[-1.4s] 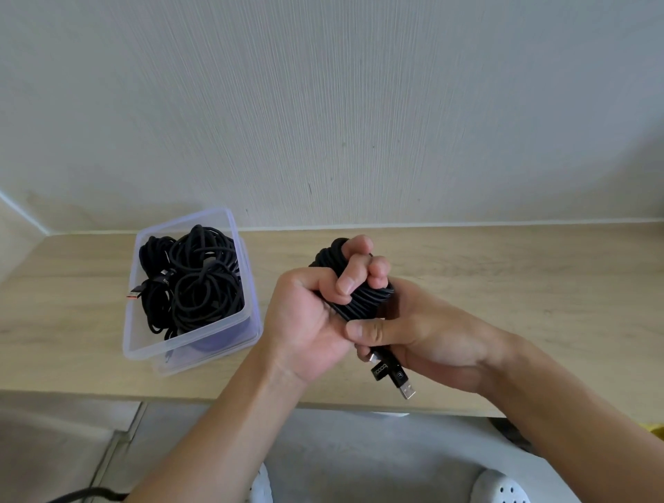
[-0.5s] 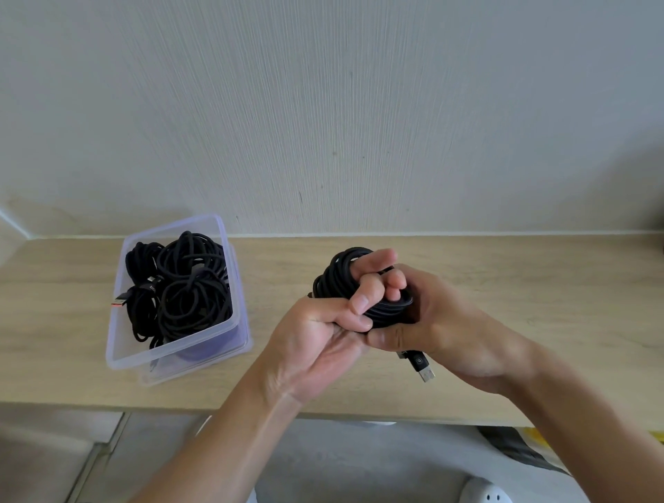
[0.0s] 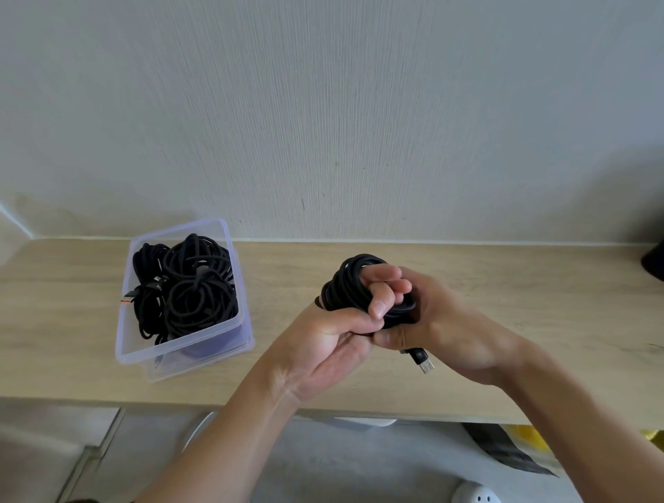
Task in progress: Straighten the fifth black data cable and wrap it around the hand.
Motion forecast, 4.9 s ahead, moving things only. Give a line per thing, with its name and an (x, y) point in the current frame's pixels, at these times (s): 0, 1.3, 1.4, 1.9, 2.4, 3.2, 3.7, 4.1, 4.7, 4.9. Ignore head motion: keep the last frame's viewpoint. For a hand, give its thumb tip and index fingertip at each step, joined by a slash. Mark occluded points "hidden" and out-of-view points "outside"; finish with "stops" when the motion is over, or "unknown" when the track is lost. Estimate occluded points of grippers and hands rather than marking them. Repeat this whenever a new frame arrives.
coiled black USB cable: (363, 294) (377, 284) (378, 285) (371, 299) (343, 295) (339, 287) (341, 279) (343, 282) (352, 280) (348, 283)
left hand: (383, 327)/(404, 282) (378, 325)/(401, 288) (388, 321)/(407, 282) (381, 272)/(379, 294) (331, 255)/(343, 285) (323, 247)/(326, 286) (327, 246)/(332, 288) (328, 245)/(332, 290) (339, 245)/(353, 279) (336, 250)/(345, 289)
right hand: (371, 342)/(360, 293) (402, 248)/(393, 306) (400, 248)/(394, 292) (387, 253)/(375, 295) (360, 259)/(335, 290) (377, 321)/(350, 319) (373, 278)/(350, 303) (370, 275)/(338, 298) (371, 267)/(353, 290) (366, 269)/(351, 291)

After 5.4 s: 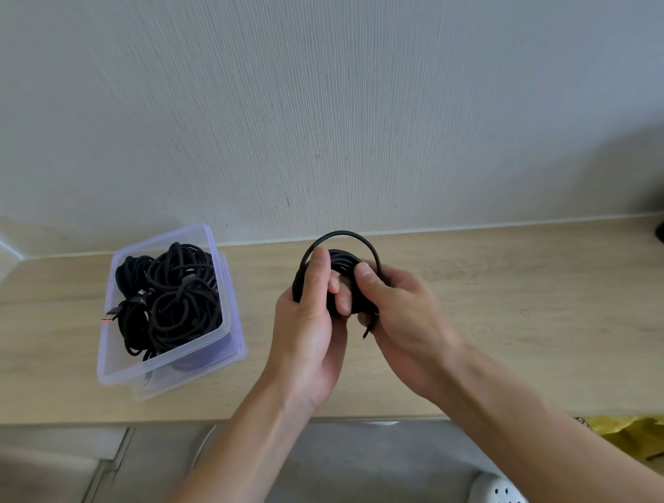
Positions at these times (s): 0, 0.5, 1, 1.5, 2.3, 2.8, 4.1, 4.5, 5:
coiled black USB cable: (340, 281) (350, 278) (338, 291) (312, 286) (334, 275) (337, 291) (319, 275) (327, 279) (341, 290)
left hand: (323, 249)/(332, 296) (344, 266)/(351, 287) (303, 231)/(319, 294) (295, 252)/(294, 290) (300, 246)/(319, 284) (331, 253)/(347, 279) (304, 233)/(317, 261) (321, 240)/(329, 259) (339, 254)/(340, 273)
right hand: (357, 269)/(333, 282) (367, 264)/(343, 269) (350, 281)/(329, 281) (359, 282)/(346, 299) (341, 261)/(331, 278) (346, 273)/(348, 291) (377, 271)/(356, 272) (367, 258)/(357, 270) (386, 233)/(364, 241)

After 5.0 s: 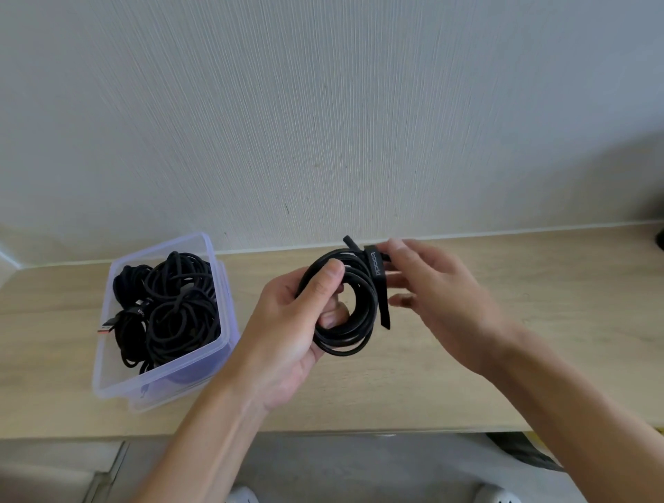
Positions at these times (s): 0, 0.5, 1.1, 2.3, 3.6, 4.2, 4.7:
coiled black USB cable: (341, 301) (336, 295) (339, 300) (296, 314) (297, 302) (279, 296) (309, 301)
left hand: (339, 266)/(340, 284) (327, 256)/(340, 272) (330, 257)/(347, 278) (287, 281)/(308, 286) (284, 267)/(305, 271) (266, 263)/(290, 256) (296, 264)/(330, 259)
right hand: (387, 243)/(364, 251) (374, 261)/(362, 278) (376, 267)/(367, 273) (332, 326)/(323, 336) (340, 308)/(334, 310) (354, 286)/(358, 289) (334, 297)/(334, 298)

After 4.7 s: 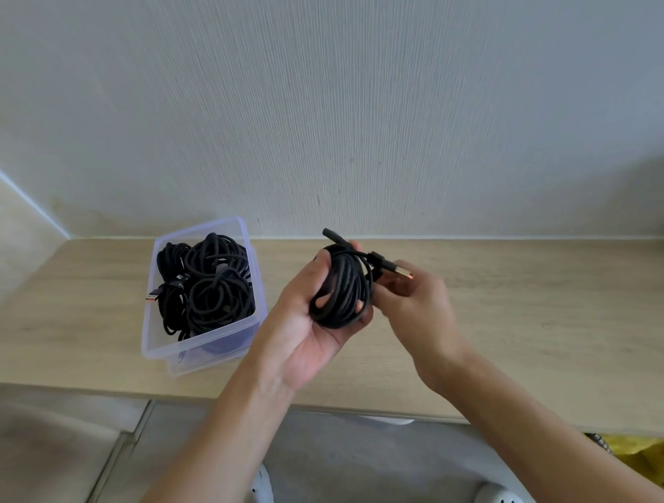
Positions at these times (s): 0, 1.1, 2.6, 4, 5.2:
coiled black USB cable: (341, 286) (334, 296) (328, 376) (119, 336) (294, 357)
clear purple box of cables: (202, 290) (202, 290) (202, 290) (134, 284) outside
left hand: (334, 251)/(365, 249) (329, 274)/(331, 272) (327, 344)/(326, 343) (114, 314)/(127, 320) (281, 314)/(319, 304)
right hand: (364, 285)/(364, 286) (326, 281)/(315, 293) (341, 394)/(345, 389) (170, 306)/(197, 292) (351, 317)/(312, 322)

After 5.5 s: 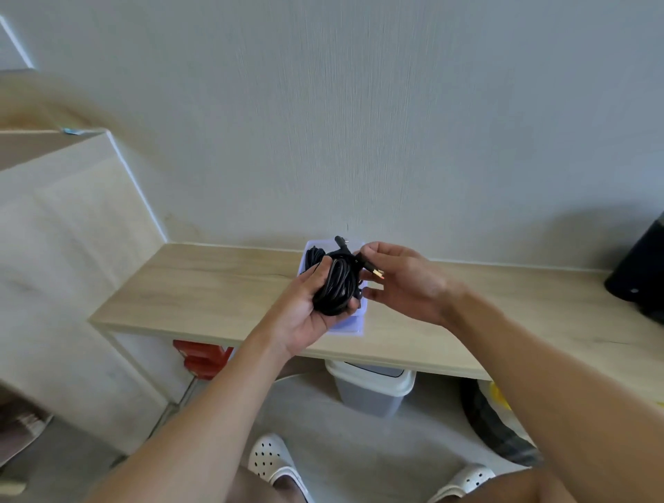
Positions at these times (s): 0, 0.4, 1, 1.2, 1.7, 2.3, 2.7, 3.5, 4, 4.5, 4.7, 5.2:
coiled black USB cable: (336, 283) (335, 279) (338, 270) (333, 268) (343, 272) (346, 262) (320, 256) (352, 258) (358, 270) (360, 268) (361, 285) (357, 295)
left hand: (332, 260)/(353, 264) (333, 260)/(354, 261) (337, 253)/(363, 248) (329, 251)/(354, 245) (339, 247)/(355, 247) (343, 246)/(360, 237) (323, 244)/(328, 236) (348, 234)/(347, 204) (363, 244)/(352, 221) (366, 244)/(345, 215) (366, 285)/(377, 214) (351, 273)/(368, 275)
right hand: (360, 254)/(360, 262) (352, 267)/(343, 259) (365, 262)/(354, 259) (368, 263)/(358, 253) (358, 240)/(347, 235) (380, 242)/(373, 248) (446, 216)/(435, 213) (365, 233)/(372, 264) (364, 243)/(360, 274) (367, 241)/(375, 266) (358, 257)/(368, 280) (367, 248)/(369, 264)

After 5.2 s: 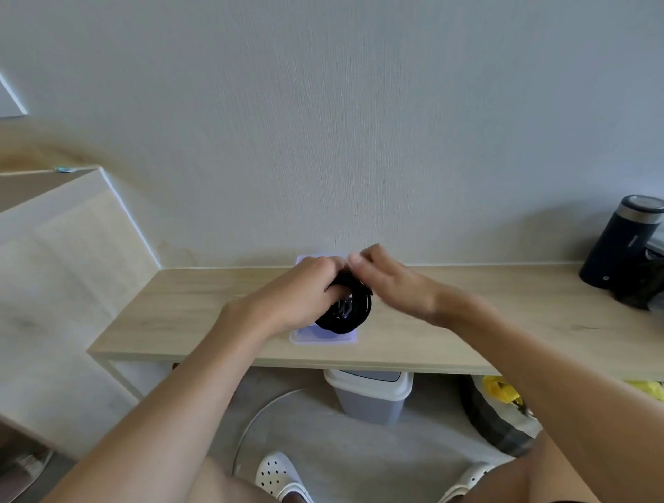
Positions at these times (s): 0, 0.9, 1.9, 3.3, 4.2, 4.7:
coiled black USB cable: (343, 301) (346, 277) (342, 254) (355, 299) (384, 311) (365, 309)
left hand: (337, 282)/(353, 282) (342, 258)/(340, 281) (332, 238)/(336, 253) (345, 280)/(366, 272) (382, 280)/(393, 290) (365, 278)/(360, 298)
right hand: (348, 258)/(352, 271) (365, 255)/(361, 270) (386, 258)/(373, 248) (358, 274)/(365, 283) (381, 262)/(379, 274) (401, 240)/(374, 231)

